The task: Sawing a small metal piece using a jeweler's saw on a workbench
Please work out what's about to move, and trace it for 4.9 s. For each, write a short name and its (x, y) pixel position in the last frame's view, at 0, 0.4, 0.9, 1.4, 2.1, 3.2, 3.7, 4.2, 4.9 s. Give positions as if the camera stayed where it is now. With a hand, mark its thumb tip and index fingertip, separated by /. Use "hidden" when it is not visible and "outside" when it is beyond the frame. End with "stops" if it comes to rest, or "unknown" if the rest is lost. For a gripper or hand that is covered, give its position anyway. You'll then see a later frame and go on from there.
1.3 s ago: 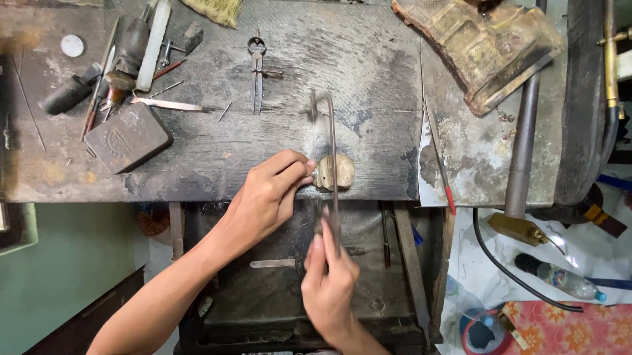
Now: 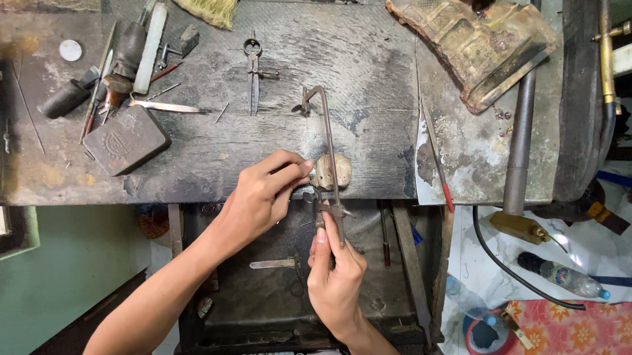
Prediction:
jeweler's saw: (333, 170) (333, 185) (333, 172) (343, 168) (337, 210) (334, 212) (328, 175) stops
right hand: (322, 237)/(323, 213) (320, 250)/(323, 223) (320, 241)/(322, 215) (323, 233)/(326, 211) (326, 278)/(329, 255) (327, 276)/(329, 255) (322, 241)/(323, 218) stops

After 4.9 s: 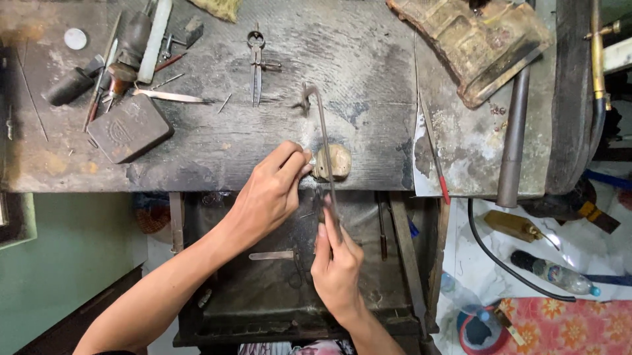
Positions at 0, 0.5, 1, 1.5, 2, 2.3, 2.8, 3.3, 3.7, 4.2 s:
jeweler's saw: (329, 166) (335, 204) (332, 167) (345, 202) (364, 183) (370, 180) (369, 179) (368, 179) (365, 181) (338, 177)
small silver metal piece: (311, 162) (310, 162) (310, 162) (308, 160) (294, 153) (291, 153) (292, 153) (295, 158) (302, 159) (303, 159)
left hand: (303, 164)/(307, 167) (302, 164)/(307, 165) (303, 164)/(304, 169) (304, 164)/(304, 167) (293, 161)/(293, 133) (291, 162)/(292, 147) (292, 162)/(291, 148) (301, 166)/(299, 146) (305, 166)/(301, 150) (300, 163)/(300, 156)
right hand: (322, 230)/(325, 205) (324, 260)/(330, 239) (321, 233)/(324, 212) (326, 257)/(335, 236) (348, 233)/(351, 214) (348, 228)/(350, 213) (349, 227)/(352, 209) (347, 229)/(349, 212) (342, 236)/(356, 206) (333, 247)/(333, 226)

